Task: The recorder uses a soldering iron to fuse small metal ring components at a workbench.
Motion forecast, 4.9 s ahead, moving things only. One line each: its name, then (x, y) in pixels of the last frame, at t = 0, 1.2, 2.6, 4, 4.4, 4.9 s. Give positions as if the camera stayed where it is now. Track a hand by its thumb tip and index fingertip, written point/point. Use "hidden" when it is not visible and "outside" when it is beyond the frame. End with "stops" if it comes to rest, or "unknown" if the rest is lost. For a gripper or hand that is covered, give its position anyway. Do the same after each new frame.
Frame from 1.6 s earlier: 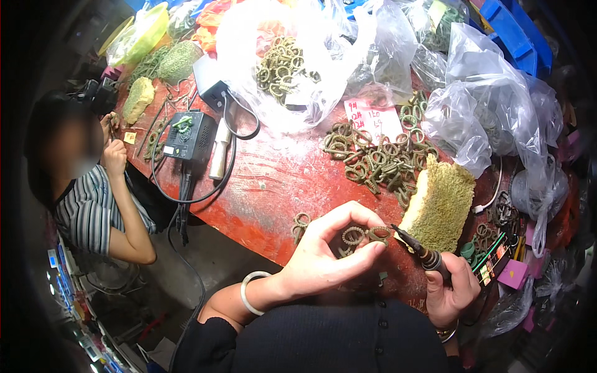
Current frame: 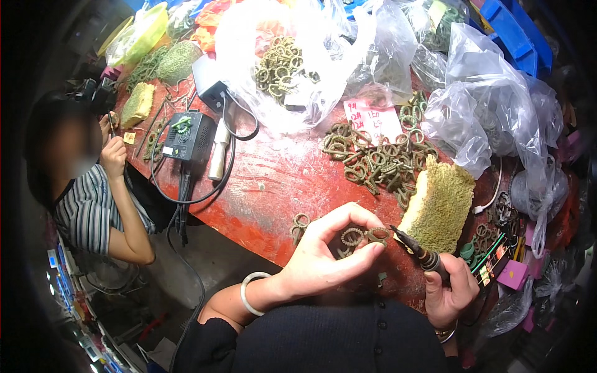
soldering iron: (426, 258) (430, 258) (426, 257) (464, 220) (456, 237) (428, 249)
small bunch of olive rings: (352, 239) (350, 237) (351, 236) (318, 229) (337, 242) (359, 257)
olive textured ring: hidden hidden hidden (370, 241) (381, 251) (394, 263)
left hand: (377, 252)/(376, 234) (375, 249)/(378, 225) (376, 249)/(370, 230) (349, 235)/(348, 224) (368, 255)/(367, 244) (382, 271)/(382, 260)
right hand: (419, 271)/(437, 256) (422, 270)/(439, 256) (420, 268)/(438, 255) (448, 234)/(460, 224) (438, 248)/(448, 240) (399, 270)/(410, 259)

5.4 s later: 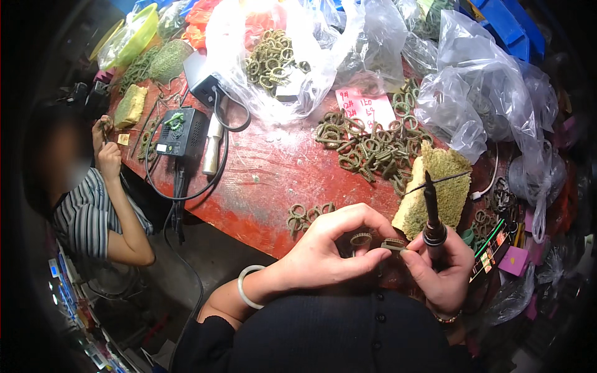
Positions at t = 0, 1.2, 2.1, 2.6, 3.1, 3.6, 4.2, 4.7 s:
soldering iron: (434, 231) (423, 242) (419, 233) (429, 229) (443, 241) (468, 226) (430, 246) (420, 245)
small bunch of olive rings: (360, 242) (363, 251) (365, 244) (364, 241) (352, 230) (345, 221) (266, 40) hidden
olive textured ring: (393, 245) (390, 248) (397, 245) (397, 247) (390, 239) (384, 228) hidden hidden
left hand: (381, 257)/(387, 239) (384, 256)/(393, 240) (383, 257)/(390, 240) (385, 258)/(393, 238) (377, 240)/(381, 218) (367, 229)/(371, 205) (277, 39)/(273, 28) (328, 214)/(316, 207)
right hand: (404, 253)/(414, 247) (397, 256)/(410, 246) (403, 252)/(409, 231) (401, 254)/(412, 236) (417, 257)/(435, 237) (468, 242)/(478, 234) (426, 260)/(436, 250) (415, 259)/(425, 248)

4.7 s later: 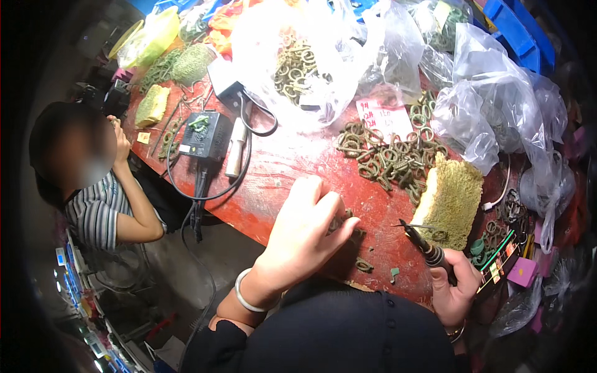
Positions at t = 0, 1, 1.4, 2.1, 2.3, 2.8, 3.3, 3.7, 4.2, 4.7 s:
soldering iron: (432, 254) (436, 230) (444, 229) (436, 242) (443, 237) (445, 236) (445, 243) (435, 243) (450, 236) (445, 234)
left hand: (346, 221)/(335, 213) (404, 258)/(415, 218) (405, 255)/(420, 213) (402, 255)/(413, 237) (403, 256)/(413, 236) (400, 255)/(409, 234) (399, 251)/(410, 234) (402, 255)/(412, 238) (401, 253)/(410, 233) (398, 254)/(407, 233)
right hand: (426, 267)/(436, 257) (414, 256)/(423, 248) (418, 252)/(426, 248) (415, 258)/(428, 251) (418, 255)/(428, 250) (420, 252)/(430, 247) (416, 258)/(431, 250) (413, 257)/(424, 247) (421, 251)/(432, 246) (419, 250)/(430, 246)

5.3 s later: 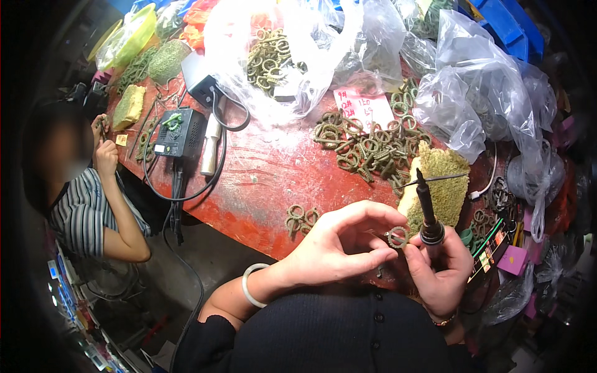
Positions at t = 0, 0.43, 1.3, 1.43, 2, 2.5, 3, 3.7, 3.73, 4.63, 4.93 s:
soldering iron: (431, 230) (475, 223) (453, 210) (446, 207) (447, 210) (446, 212) (449, 208) (453, 215) stops
olive textured ring: (397, 237) (387, 226) (366, 229) (369, 236) (362, 232) (362, 232) (363, 232) hidden hidden hidden hidden
olive textured ring: hidden hidden (415, 237) (405, 240) (400, 233) (399, 233) (401, 232) (396, 240) stops
left hand: (385, 256)/(397, 220) (383, 243)/(388, 213) (393, 252)/(396, 222) (397, 256)/(401, 226) (392, 242)/(394, 223) (392, 241)/(394, 220) (393, 246)/(398, 222) (389, 249)/(400, 231) (390, 251)/(401, 231) (392, 256)/(397, 238) (392, 254)/(397, 236)
right hand: (406, 247)/(416, 237) (460, 237)/(471, 231) (417, 238)/(435, 226) (410, 241)/(429, 228) (410, 242)/(427, 231) (405, 245)/(424, 231) (406, 241)/(425, 229) (410, 243)/(431, 232) stops

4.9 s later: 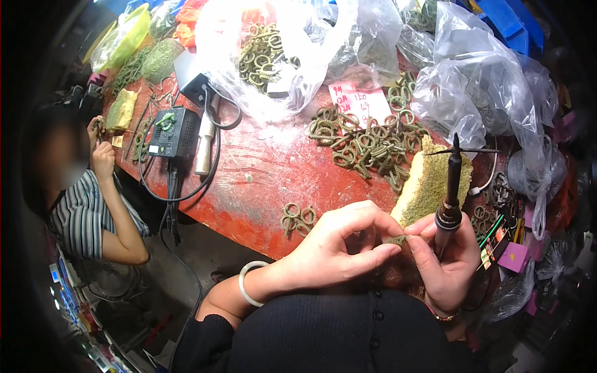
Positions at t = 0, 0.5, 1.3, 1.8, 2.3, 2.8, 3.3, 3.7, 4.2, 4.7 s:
soldering iron: (449, 215) (444, 216) (437, 240) (467, 227) (440, 217) (454, 208) (456, 203) (452, 224) (439, 213) (448, 208)
olive textured ring: (395, 241) (391, 240) (382, 222) (389, 224) (395, 238) (403, 231) (403, 228) (406, 230) (406, 226) (411, 239)
left hand: (390, 253)/(396, 235) (389, 252)/(395, 234) (377, 233)/(382, 215) (383, 236)/(390, 215) (390, 244)/(397, 225) (393, 245)/(400, 221) (391, 242)/(398, 220) (393, 237)/(398, 215) (391, 234)/(398, 219) (398, 248)/(414, 215)
right hand: (410, 239)/(427, 227) (410, 241)/(427, 228) (429, 254)/(440, 239) (457, 245)/(470, 236) (406, 243)/(423, 226) (416, 238)/(434, 220) (416, 236)/(436, 219) (408, 244)/(434, 227) (401, 244)/(427, 221) (413, 252)/(430, 227)

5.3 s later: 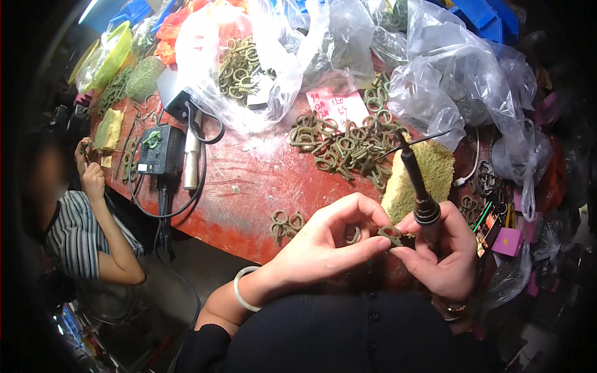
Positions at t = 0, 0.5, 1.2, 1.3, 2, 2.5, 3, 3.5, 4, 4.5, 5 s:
soldering iron: (426, 210) (429, 209) (436, 210) (435, 211) (455, 222) (451, 234) (434, 242) (432, 241) (445, 237) (399, 236) (491, 227)
olive textured ring: (390, 234) (389, 233) (390, 236) (389, 236) (386, 230) (383, 226) (375, 219) (368, 211) (366, 210) (380, 256) hidden
left hand: (385, 245)/(385, 225) (382, 244)/(390, 221) (382, 246)/(387, 226) (382, 248)/(389, 228) (378, 245)/(385, 225) (375, 240)/(381, 216) (371, 232)/(375, 210) (367, 223)/(370, 201) (366, 221)/(370, 205) (378, 265)/(381, 244) (328, 211)/(325, 200)
right hand: (397, 253)/(413, 220) (397, 249)/(416, 221) (399, 245)/(420, 220) (398, 245)/(419, 221) (446, 237)/(454, 224) (442, 245)/(456, 237) (420, 253)/(436, 243) (419, 252)/(433, 242) (428, 251)/(441, 237) (390, 258)/(399, 243) (472, 234)/(480, 226)

